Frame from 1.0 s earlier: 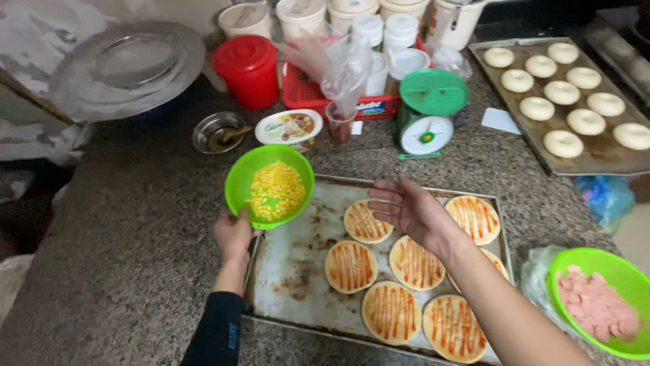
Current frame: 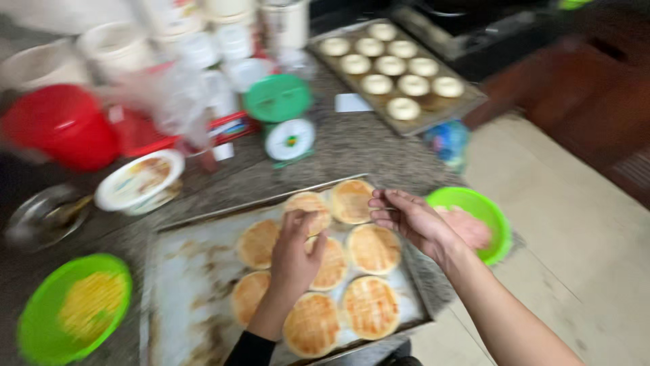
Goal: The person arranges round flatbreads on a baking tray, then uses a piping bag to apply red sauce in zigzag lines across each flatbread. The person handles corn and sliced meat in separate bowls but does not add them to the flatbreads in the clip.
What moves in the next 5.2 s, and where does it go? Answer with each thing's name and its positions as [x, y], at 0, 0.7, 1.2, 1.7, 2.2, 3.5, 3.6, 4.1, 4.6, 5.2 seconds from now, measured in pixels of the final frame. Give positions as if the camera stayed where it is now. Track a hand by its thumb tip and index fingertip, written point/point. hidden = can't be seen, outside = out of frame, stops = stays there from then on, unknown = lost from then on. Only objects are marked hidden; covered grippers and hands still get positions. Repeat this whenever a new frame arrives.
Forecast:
green colander of sliced meat: [467, 226] [467, 226] [467, 226] [467, 226] [467, 226] [467, 226] [467, 226] [467, 226] [486, 213] [486, 183]
clear plastic bag: [429, 208] [429, 208] [429, 208] [429, 208] [429, 208] [429, 208] [429, 208] [429, 208] [469, 238] [531, 249]
small bunch of pink meat slices: hidden hidden hidden [498, 209] [496, 205] [424, 197] [443, 195] hidden hidden hidden
left hand: [326, 232]/[317, 214] [476, 245]/[480, 240] [466, 240]/[473, 225] [409, 220]/[404, 219] [412, 218]/[409, 220] [422, 199]/[419, 200] [440, 197]/[438, 198] [502, 241]/[500, 227] [498, 230]/[502, 225] [503, 212]/[507, 204]
right hand: [390, 194]/[377, 197] [480, 233]/[478, 200] [483, 219]/[474, 212] [498, 198]/[489, 202] [505, 195]/[485, 200] [441, 207]/[431, 218] [468, 209]/[457, 217] [554, 227]/[562, 222] [535, 242]/[525, 246] [604, 283]/[589, 275]

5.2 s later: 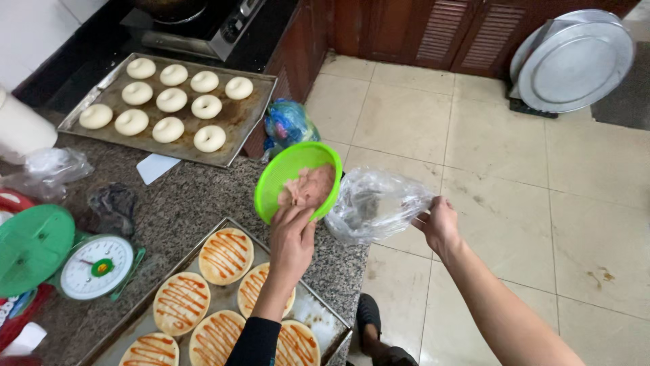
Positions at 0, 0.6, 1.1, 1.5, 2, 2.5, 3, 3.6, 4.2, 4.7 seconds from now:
green colander of sliced meat: [299, 184] [315, 199] hidden hidden hidden hidden [311, 135] [311, 135] [311, 135] [307, 94]
clear plastic bag: [376, 205] [435, 135] [474, 54] outside outside outside [320, 57] [304, 154] [328, 160] [328, 160]
left hand: [312, 222]/[312, 211] [374, 187]/[351, 168] [467, 49]/[451, 44] outside outside outside outside [342, 55]/[331, 46] [337, 146]/[348, 162] [333, 106]/[326, 116]
right hand: [433, 199]/[423, 197] [501, 111]/[471, 107] [577, 18]/[570, 22] outside outside outside outside [325, 21]/[323, 38] [312, 37]/[308, 54] outside

